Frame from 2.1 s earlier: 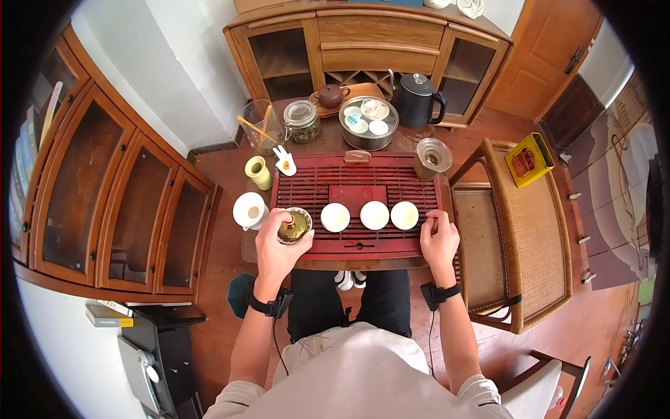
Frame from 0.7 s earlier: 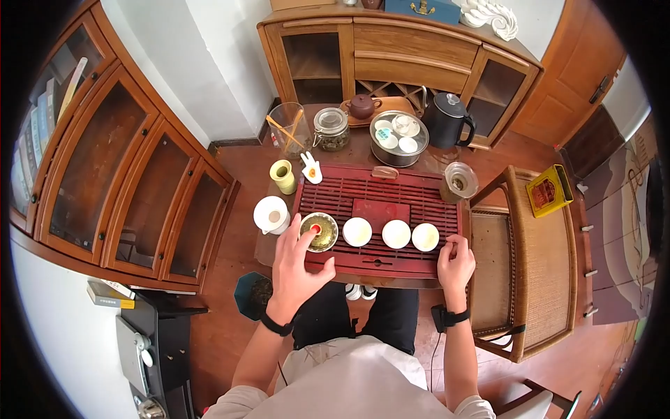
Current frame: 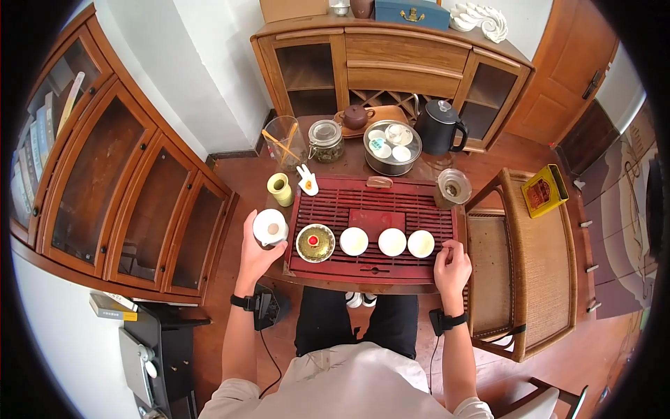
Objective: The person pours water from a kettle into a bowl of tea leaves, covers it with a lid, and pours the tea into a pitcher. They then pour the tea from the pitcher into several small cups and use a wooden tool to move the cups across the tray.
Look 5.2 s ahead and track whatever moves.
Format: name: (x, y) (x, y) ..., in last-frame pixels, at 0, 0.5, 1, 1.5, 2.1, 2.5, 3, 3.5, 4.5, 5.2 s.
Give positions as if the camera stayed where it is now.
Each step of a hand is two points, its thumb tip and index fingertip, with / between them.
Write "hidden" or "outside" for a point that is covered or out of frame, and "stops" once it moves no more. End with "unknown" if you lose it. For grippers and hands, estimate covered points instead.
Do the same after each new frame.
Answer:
white porcelain pitcher: (271, 230) (268, 229) (271, 218) (307, 195) (319, 197) stops
white tea strainer: (270, 226) (267, 225) (261, 211) (305, 187) (317, 191) (317, 191) (299, 167) (317, 189) stops
left hand: (284, 242)/(257, 212) (282, 237)/(265, 214) (275, 225)/(264, 197) (313, 208)/(305, 171) (321, 213)/(319, 176) (324, 214)/(321, 177) (312, 182)/(303, 158) (323, 209)/(316, 172) (324, 213)/(319, 170) (325, 213)/(322, 173)

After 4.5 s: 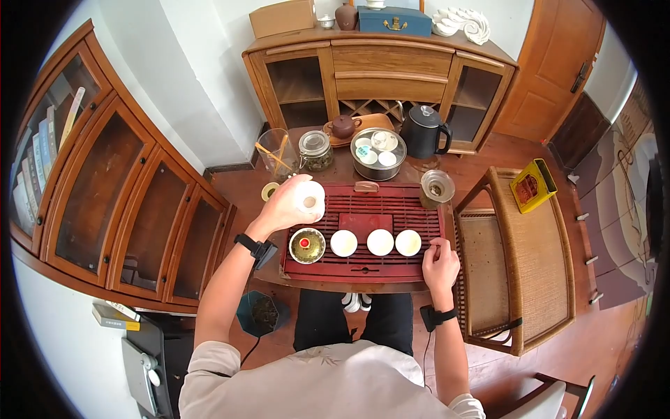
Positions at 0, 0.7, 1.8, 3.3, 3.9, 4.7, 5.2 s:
white porcelain pitcher: (310, 202) (309, 203) (278, 200) (270, 228) stops
white tea strainer: (309, 198) (308, 197) (270, 193) (268, 227) stops
left hand: (314, 217)/(308, 178) (315, 217)/(311, 180) (284, 213)/(277, 177) (280, 240)/(268, 215) (280, 241)/(257, 206) (281, 240)/(267, 215) (280, 239)/(256, 208)

